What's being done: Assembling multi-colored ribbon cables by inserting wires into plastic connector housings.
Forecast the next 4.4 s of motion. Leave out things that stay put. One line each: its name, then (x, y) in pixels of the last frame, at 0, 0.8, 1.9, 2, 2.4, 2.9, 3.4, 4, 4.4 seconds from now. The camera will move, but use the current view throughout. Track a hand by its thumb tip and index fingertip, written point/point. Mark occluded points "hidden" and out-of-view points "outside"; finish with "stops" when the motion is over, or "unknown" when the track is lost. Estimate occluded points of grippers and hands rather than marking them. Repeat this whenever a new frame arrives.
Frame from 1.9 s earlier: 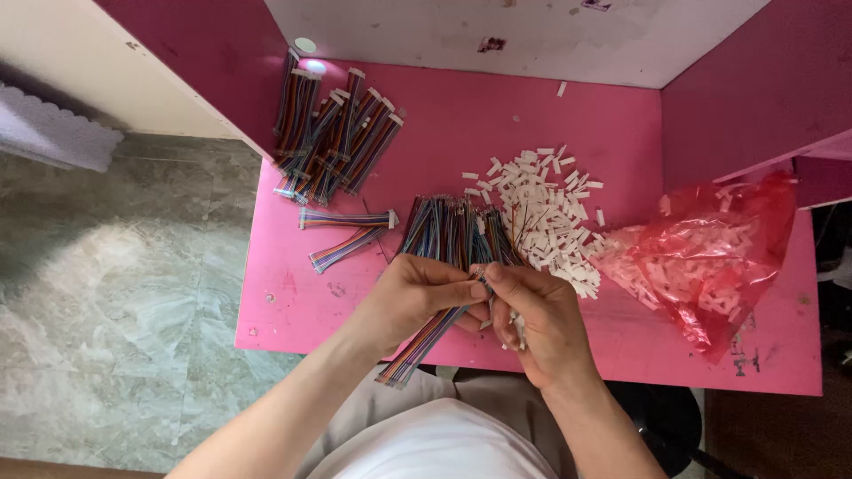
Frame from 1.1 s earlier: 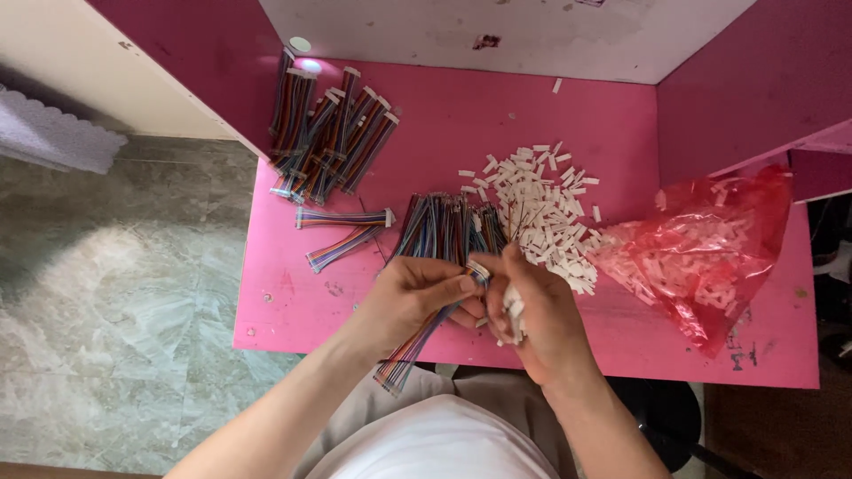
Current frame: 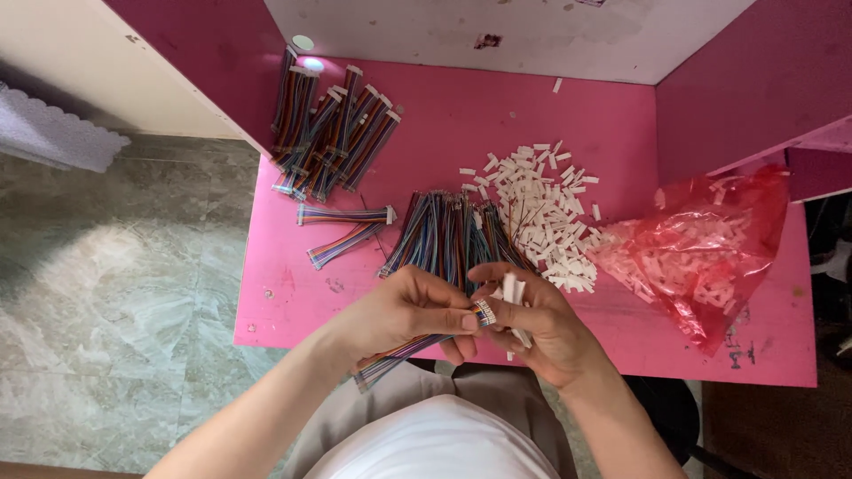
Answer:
multi-colored ribbon cable: (418, 346) (348, 288) (398, 326) (398, 326) (384, 321) (387, 308) (387, 313) stops
handful of white connector housings: (515, 314) (518, 308) (506, 319) (506, 325) (512, 338) (509, 321) (517, 318) (522, 319) (525, 312)
left hand: (474, 325)/(478, 331) (378, 251)/(385, 257) (448, 328)/(452, 329) (449, 331)/(453, 332) (449, 319)/(450, 322) (450, 307)/(451, 311) (454, 313)/(455, 316) (452, 314)/(456, 317) (453, 323)/(453, 323)
right hand: (484, 303)/(476, 278) (508, 284)/(494, 274) (469, 311)/(457, 296) (470, 311)/(458, 301) (483, 292)/(459, 282) (487, 288)/(466, 275) (485, 296)/(468, 285) (487, 302)/(469, 287) (486, 310)/(473, 291)

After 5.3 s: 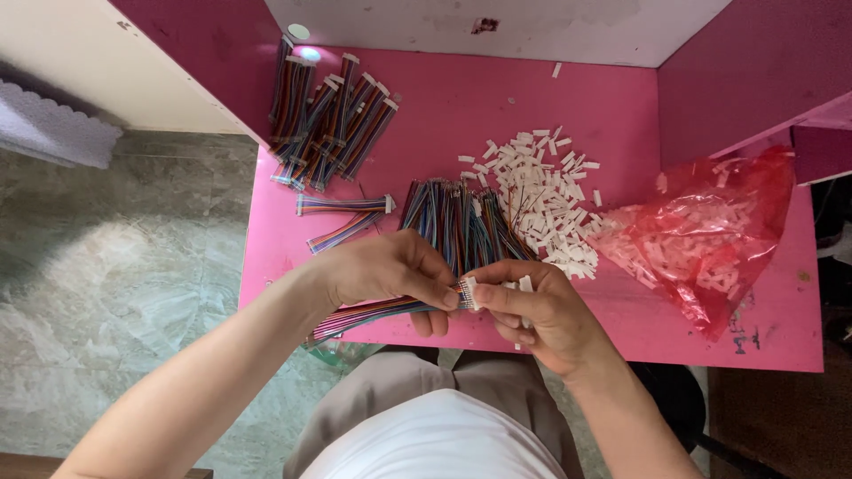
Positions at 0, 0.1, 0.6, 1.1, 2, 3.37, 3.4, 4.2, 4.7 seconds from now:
multi-colored ribbon cable: (387, 307) (390, 308) (391, 310) (398, 309) (405, 283) (413, 290) (412, 288) (345, 200) (346, 210)
handful of white connector housings: (522, 298) (521, 294) (510, 295) (513, 294) (511, 286) (509, 289) (508, 287) (542, 293) (503, 314)
white connector housing: (471, 293) (474, 292) (468, 296) (471, 289) (467, 277) (466, 282) (467, 280) (391, 193) (384, 182)
left hand: (453, 308)/(454, 312) (453, 308)/(454, 314) (451, 311)/(452, 312) (443, 301)/(450, 314) (449, 277)/(443, 285) (451, 290)/(450, 302) (453, 289)/(452, 301) (400, 203)/(376, 200) (449, 275)/(443, 267)
right hand: (482, 298)/(473, 281) (480, 298)/(471, 281) (473, 305)/(468, 293) (475, 302)/(469, 290) (475, 290)/(471, 281) (472, 288)/(469, 281) (472, 288)/(468, 281) (532, 245)/(523, 252) (488, 268)/(477, 278)

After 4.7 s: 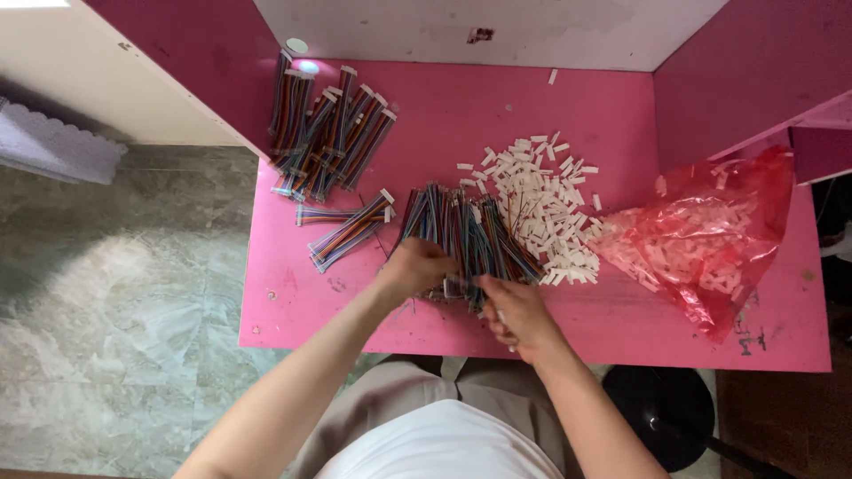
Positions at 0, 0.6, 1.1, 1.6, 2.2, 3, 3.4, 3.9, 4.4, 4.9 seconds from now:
multi-colored ribbon cable: hidden (465, 260) (480, 235) (457, 255) (458, 326) (444, 333) (444, 321) (438, 322) (435, 325) (417, 326)
handful of white connector housings: (503, 321) (518, 323) (533, 326) (519, 342) (535, 317) (534, 317) (520, 319) (519, 313) stops
left hand: (449, 283)/(443, 275) (474, 272)/(467, 289) (491, 296)/(512, 284) (443, 198)/(465, 196) (498, 298)/(491, 310) (494, 294)/(489, 304) (490, 274)/(493, 284) (488, 282)/(490, 284) (484, 286)/(486, 291) (465, 293)/(471, 300)
right hand: (487, 276)/(477, 285) (499, 280)/(498, 312) (505, 300)/(498, 293) (479, 331)/(474, 339) (510, 246)/(505, 285) (496, 254)/(496, 291) (506, 244)/(509, 316) (506, 241)/(506, 323) (492, 253)/(487, 307) (512, 283)/(491, 267)

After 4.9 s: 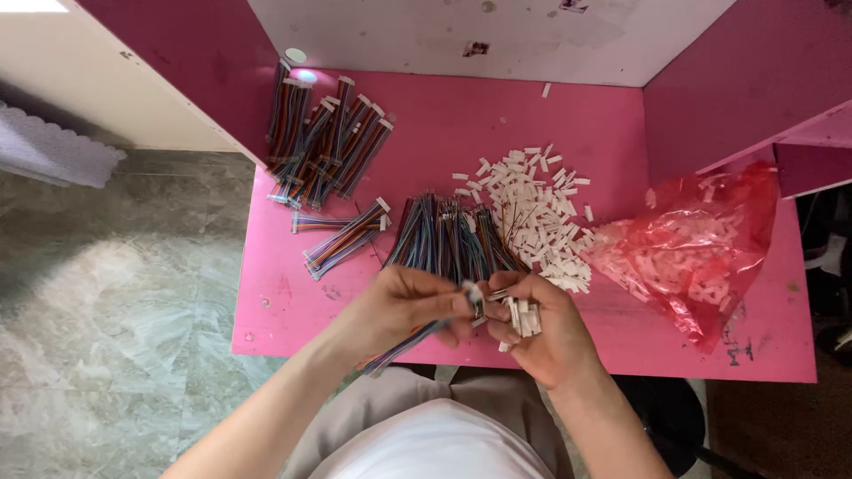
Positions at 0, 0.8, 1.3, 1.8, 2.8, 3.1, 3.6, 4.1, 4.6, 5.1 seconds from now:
multi-colored ribbon cable: (419, 334) (418, 346) (408, 316) (424, 315) (411, 311) (407, 311) (406, 315) (406, 318) (411, 317) (414, 316)
handful of white connector housings: (522, 318) (503, 321) (502, 308) (527, 310) (542, 315) (542, 315) (541, 317) (538, 296) (531, 297) (522, 303)
left hand: (467, 302)/(473, 309) (465, 317)/(469, 321) (458, 296)/(466, 296) (479, 314)/(484, 310) (475, 319)/(474, 317) (471, 320)/(473, 318) (470, 321)/(472, 322) (475, 317)/(474, 313) (465, 316)/(461, 324) (464, 311)/(464, 322)
right hand: (512, 292)/(492, 276) (486, 294)/(468, 279) (478, 317)/(472, 282) (497, 295)/(482, 284) (507, 302)/(492, 284) (506, 305)/(491, 285) (504, 301)/(488, 285) (494, 301)/(491, 287) (489, 304)/(486, 293) (480, 307)/(478, 296)

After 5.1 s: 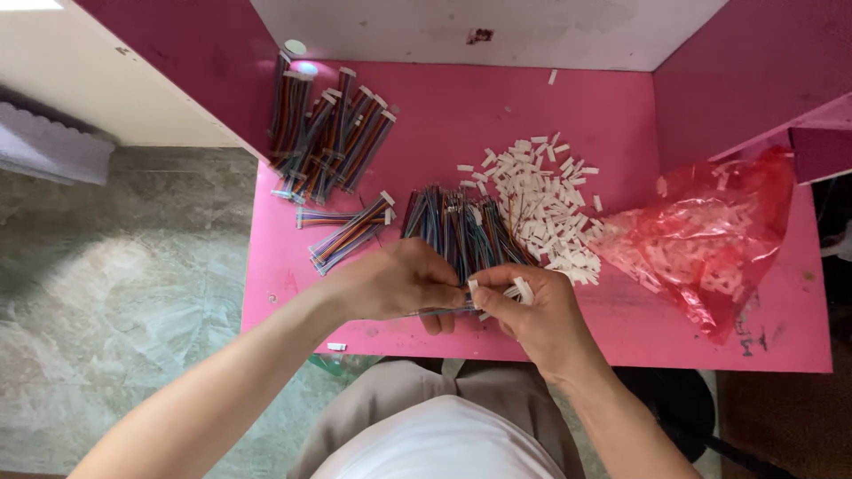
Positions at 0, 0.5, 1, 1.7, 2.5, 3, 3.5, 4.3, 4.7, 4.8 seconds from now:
multi-colored ribbon cable: (410, 306) (419, 290) (406, 289) (410, 287) (412, 279) (411, 274) (385, 254) (356, 199) stops
multi-colored ribbon cable: hidden hidden hidden hidden hidden hidden hidden (467, 255) (464, 238) (464, 240)
handful of white connector housings: (519, 291) (528, 290) (523, 295) (519, 289) (527, 298) (528, 298) (515, 297) (512, 322) (519, 307) (517, 311)
white connector housing: (474, 291) (482, 282) (478, 285) (476, 280) (489, 268) (488, 268) (452, 239) (393, 174) stops
left hand: (459, 300)/(460, 311) (462, 290)/(451, 310) (458, 298)/(448, 312) (460, 292)/(453, 308) (467, 304)/(456, 304) (463, 291)/(450, 295) (437, 259)/(433, 263) (459, 280)/(459, 298) (487, 277)/(483, 285) (482, 260)/(489, 270)
right hand: (477, 296)/(475, 285) (490, 285)/(484, 274) (487, 287)/(478, 276) (481, 282)/(478, 271) (497, 270)/(489, 260) (497, 270)/(488, 260) (494, 255)/(482, 253) (490, 289)/(491, 300) (484, 297)/(487, 313) (478, 307)/(486, 326)

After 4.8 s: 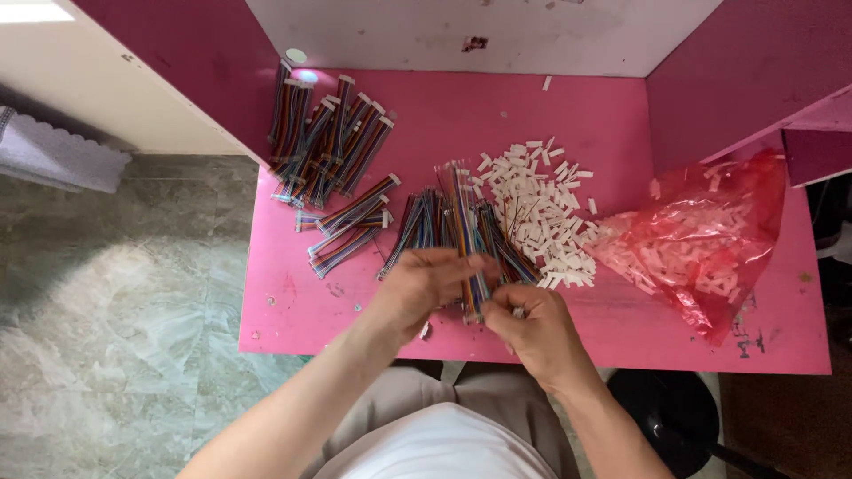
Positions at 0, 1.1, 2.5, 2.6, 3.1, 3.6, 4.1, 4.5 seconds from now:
multi-colored ribbon cable: (465, 243) (463, 329) (422, 327) (421, 324) (408, 321) stops
handful of white connector housings: (518, 314) (531, 310) (517, 332) (520, 334) (538, 330) (544, 337) (539, 312) (533, 310)
left hand: (483, 264)/(490, 274) (500, 299)/(498, 304) (474, 315)/(478, 316) (473, 311)/(474, 315) (468, 323)/(469, 325) stops
right hand: (480, 310)/(487, 329) (501, 249)/(514, 292) (496, 286)/(495, 282) (493, 297)/(492, 290) (506, 304)/(488, 288) (508, 311)/(492, 293) (496, 314)/(488, 302) (493, 308)/(486, 300)

